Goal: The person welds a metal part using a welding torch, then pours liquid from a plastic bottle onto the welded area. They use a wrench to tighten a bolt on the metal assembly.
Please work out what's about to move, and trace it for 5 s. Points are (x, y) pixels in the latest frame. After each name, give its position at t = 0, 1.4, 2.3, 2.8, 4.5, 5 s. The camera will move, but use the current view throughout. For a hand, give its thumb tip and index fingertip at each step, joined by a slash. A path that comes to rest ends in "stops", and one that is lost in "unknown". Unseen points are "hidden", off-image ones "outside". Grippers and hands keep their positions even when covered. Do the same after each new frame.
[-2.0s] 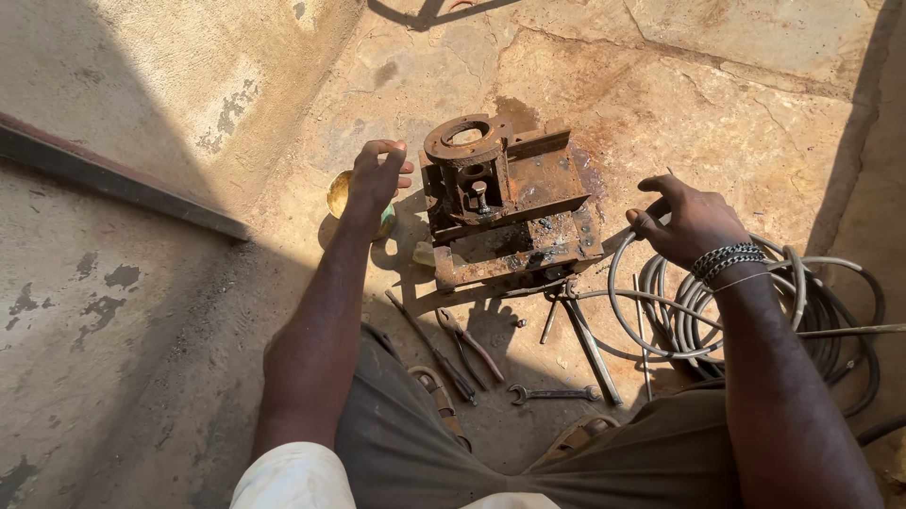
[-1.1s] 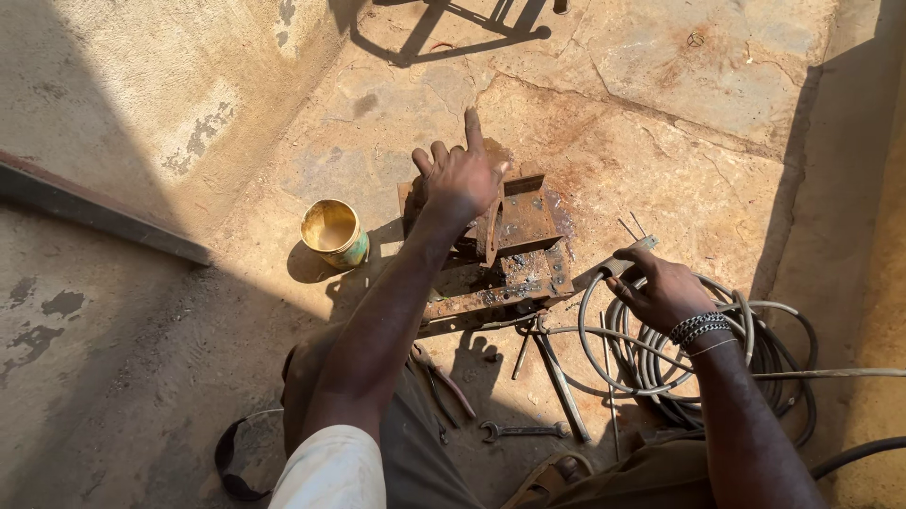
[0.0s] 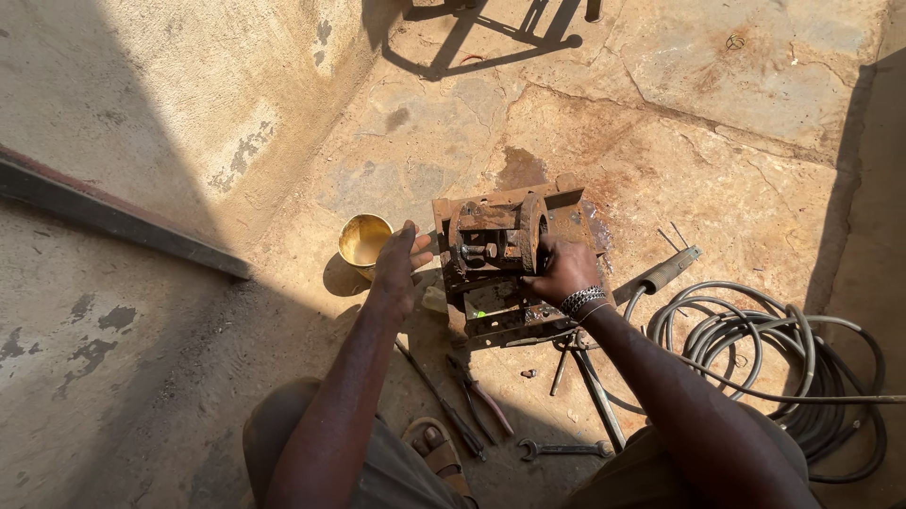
long screwdriver: (440, 400) (440, 400) (440, 400) (440, 400) (601, 375) (550, 387)
left hand: (409, 224)/(413, 227) (419, 229)/(433, 237) (427, 212)/(436, 222) (404, 201)/(405, 198) (571, 316)/(563, 306) (513, 277)/(508, 267)
right hand: (509, 272)/(532, 242) (541, 243)/(563, 207) (524, 214)/(529, 205) (653, 208)/(647, 195) (651, 418)/(650, 409) outside

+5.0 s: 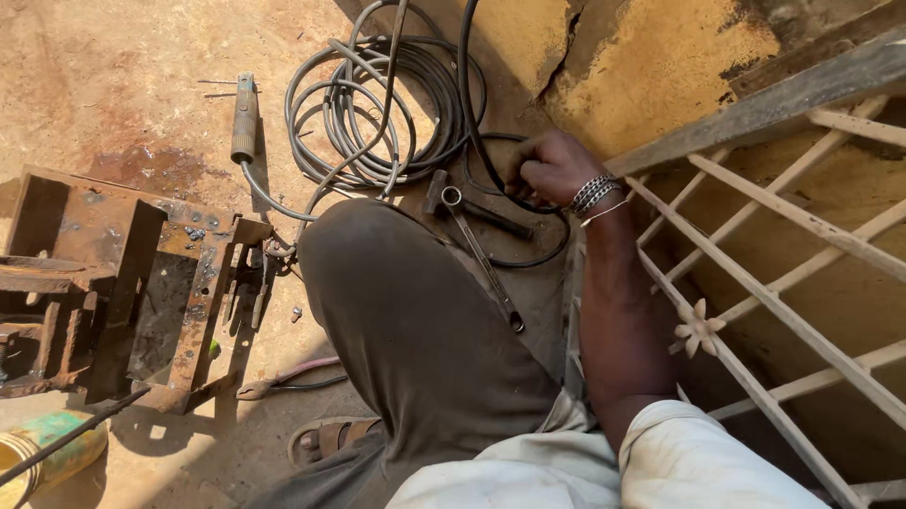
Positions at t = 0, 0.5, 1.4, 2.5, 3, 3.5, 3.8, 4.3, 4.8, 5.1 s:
long screwdriver: (57, 445) outside outside (237, 347) (184, 350) (152, 385) (154, 412) (187, 366) (118, 383) (105, 379)
large silver ring wrench: (483, 259) (423, 240) (30, 120) (117, 125) (135, 136) (116, 164) (106, 191) (92, 199) (113, 208) (137, 221)
left hand: (2, 362)/outside outside outside (347, 330)/(347, 316) (281, 322)/(287, 324) (247, 379)/(254, 374) (243, 402)/(218, 402) (276, 362)/(254, 360) (176, 363)/(152, 352) (168, 370)/(150, 355)
right hand: (525, 171)/(511, 181) (433, 237)/(448, 245) (2, 30)/(44, 62) (87, 131)/(123, 144) (102, 138)/(143, 149) (86, 173)/(131, 177) (74, 199)/(128, 197) (79, 208)/(118, 211) (100, 222)/(143, 223) (111, 243)/(146, 228)

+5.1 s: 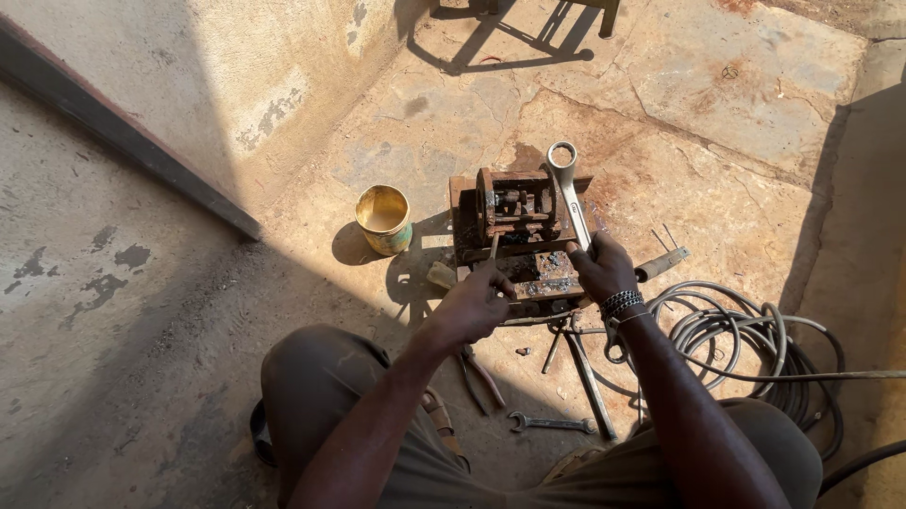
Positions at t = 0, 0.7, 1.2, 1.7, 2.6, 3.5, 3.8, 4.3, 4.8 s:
rusty metal assembly with ring flange: (518, 204) (523, 207) (539, 204) stops
long screwdriver: (490, 276) (495, 278) (525, 273) (533, 267) stops
large silver ring wrench: (587, 252) (576, 198) (595, 206) (592, 201) stops
left hand: (501, 309)/(505, 293) (504, 323)/(507, 310) (542, 290)/(544, 273) (543, 259)/(535, 252) (533, 250)/(529, 242) (532, 243)/(528, 236) (538, 241)/(529, 237) (547, 254)/(530, 245) (544, 254)/(530, 247)
right hand: (569, 243)/(584, 257) (537, 185)/(571, 171) (560, 186)/(584, 193) (561, 184)/(584, 195) (563, 191)/(586, 197) (564, 195)/(587, 204) (564, 199)/(586, 209) (565, 206)/(584, 210) (566, 201)/(581, 200)

